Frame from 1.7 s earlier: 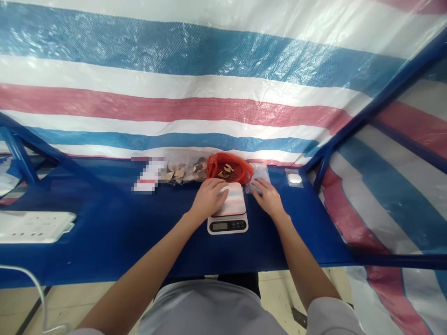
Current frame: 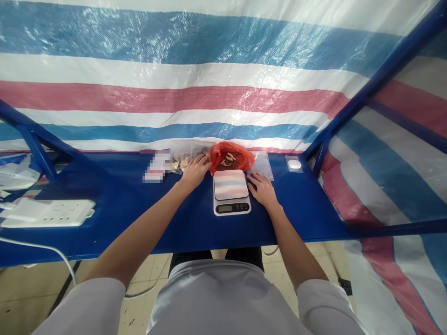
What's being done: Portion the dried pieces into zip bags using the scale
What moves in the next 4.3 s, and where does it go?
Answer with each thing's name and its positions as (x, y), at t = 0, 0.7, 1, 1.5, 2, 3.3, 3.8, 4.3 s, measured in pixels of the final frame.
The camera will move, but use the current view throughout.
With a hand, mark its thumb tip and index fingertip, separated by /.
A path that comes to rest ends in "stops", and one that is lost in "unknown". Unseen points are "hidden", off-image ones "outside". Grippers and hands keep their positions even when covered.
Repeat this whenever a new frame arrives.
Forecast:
left hand: (204, 168)/(214, 165) (201, 159)/(205, 158) (199, 157)/(202, 155) (200, 158)/(204, 157) (206, 164)/(210, 164) (203, 144)/(203, 146) (186, 151)/(189, 151) (194, 150)/(196, 151)
right hand: (249, 183)/(246, 177) (254, 178)/(248, 174) (248, 172)/(242, 168) (233, 172)/(227, 169) (215, 153)/(213, 152) (217, 153)/(215, 154) (207, 143)/(204, 145) (212, 148)/(212, 149)

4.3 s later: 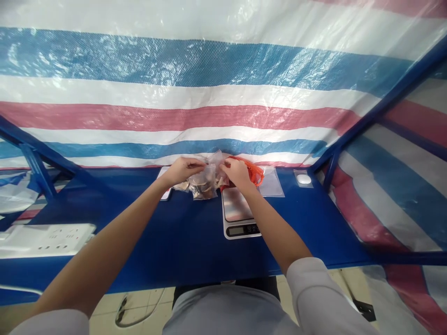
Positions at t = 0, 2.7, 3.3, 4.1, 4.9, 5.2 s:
clear zip bag: (208, 175) (216, 188) (219, 186) (221, 184) (224, 182) (230, 183)
left hand: (206, 169)/(206, 169) (225, 182)/(221, 186) (218, 182)/(217, 187) (218, 180)/(214, 183) (223, 194)/(226, 171) (226, 198)/(228, 186)
right hand: (222, 165)/(221, 166) (225, 182)/(226, 186) (231, 177)/(230, 181) (231, 176)/(230, 180) (232, 175)/(230, 176) (240, 170)/(238, 170)

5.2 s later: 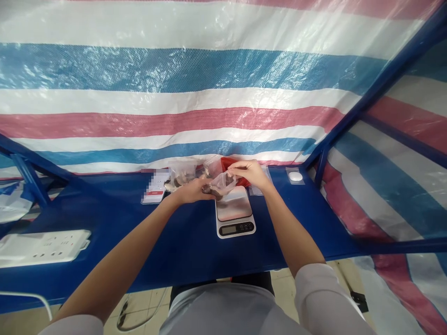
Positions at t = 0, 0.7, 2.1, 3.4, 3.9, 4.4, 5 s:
clear zip bag: (220, 184) (227, 172) (235, 169) (231, 168) (226, 176) (225, 171) (232, 160)
left hand: (217, 199)/(219, 187) (228, 181)/(226, 182) (203, 165)/(208, 162) (213, 175)/(214, 167) (225, 187)/(220, 163) (218, 177)/(213, 172) (220, 160)/(222, 158)
right hand: (228, 172)/(227, 171) (237, 166)/(235, 164) (242, 163)/(239, 161) (234, 162)/(231, 165) (233, 171)/(229, 173) (239, 167)/(236, 166) (243, 157)/(241, 158)

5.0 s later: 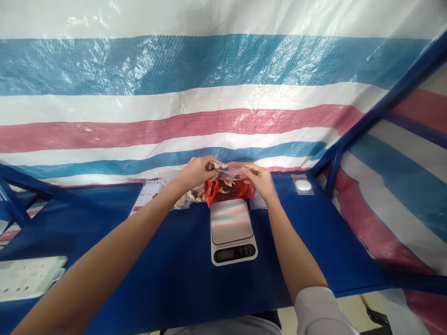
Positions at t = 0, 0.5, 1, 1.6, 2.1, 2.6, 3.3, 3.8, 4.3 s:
clear zip bag: (229, 171) (213, 172) (211, 173) (211, 173) (212, 173) (214, 171) (214, 171) (214, 172) (217, 173)
left hand: (214, 172)/(218, 168) (202, 170)/(206, 168) (205, 170)/(204, 170) (206, 166)/(205, 168) (203, 169)/(201, 172) (207, 164)/(205, 169) (205, 164)/(203, 170) (207, 165)/(204, 170) (211, 165)/(209, 171)
right hand: (242, 168)/(240, 167) (227, 172)/(224, 175) (225, 173)/(224, 177) (223, 177)/(222, 180) (225, 175)/(224, 178) (224, 174)/(224, 175) (226, 176)/(223, 179) (224, 179)/(223, 181) (227, 180)/(227, 182)

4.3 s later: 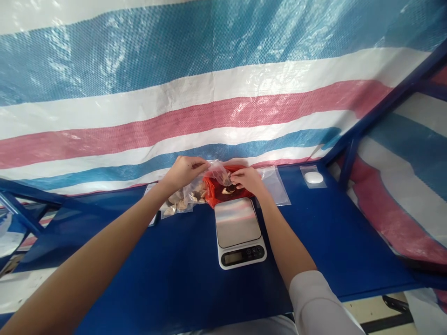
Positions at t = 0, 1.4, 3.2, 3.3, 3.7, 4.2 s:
clear zip bag: (218, 172) (212, 171) (212, 172) (210, 172) (209, 179) (213, 202)
left hand: (211, 166)/(209, 171) (201, 174)/(201, 171) (202, 172)/(200, 175) (202, 173)/(200, 174) (200, 177)/(199, 178) (206, 201)/(207, 201)

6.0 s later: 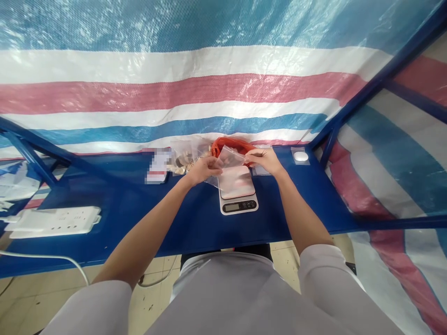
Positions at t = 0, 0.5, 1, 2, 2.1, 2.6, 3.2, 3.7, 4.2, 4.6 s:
clear zip bag: (229, 167) (232, 174) (256, 164) (267, 158) stops
left hand: (227, 173)/(224, 166) (234, 154)/(232, 157) (252, 151)/(249, 152) (271, 177)/(267, 175) (270, 178)/(266, 175) (269, 180)/(266, 173) (271, 178)/(266, 172) (256, 170)/(256, 166) (210, 181)/(209, 172) (212, 186)/(211, 176)
right hand: (244, 157)/(244, 158) (244, 159)/(243, 157) (265, 155)/(264, 155) (271, 148)/(270, 146) (274, 148)/(273, 144) (264, 160)/(259, 155) (264, 159)/(259, 154) (268, 168)/(263, 163) (256, 181)/(254, 174) unknown

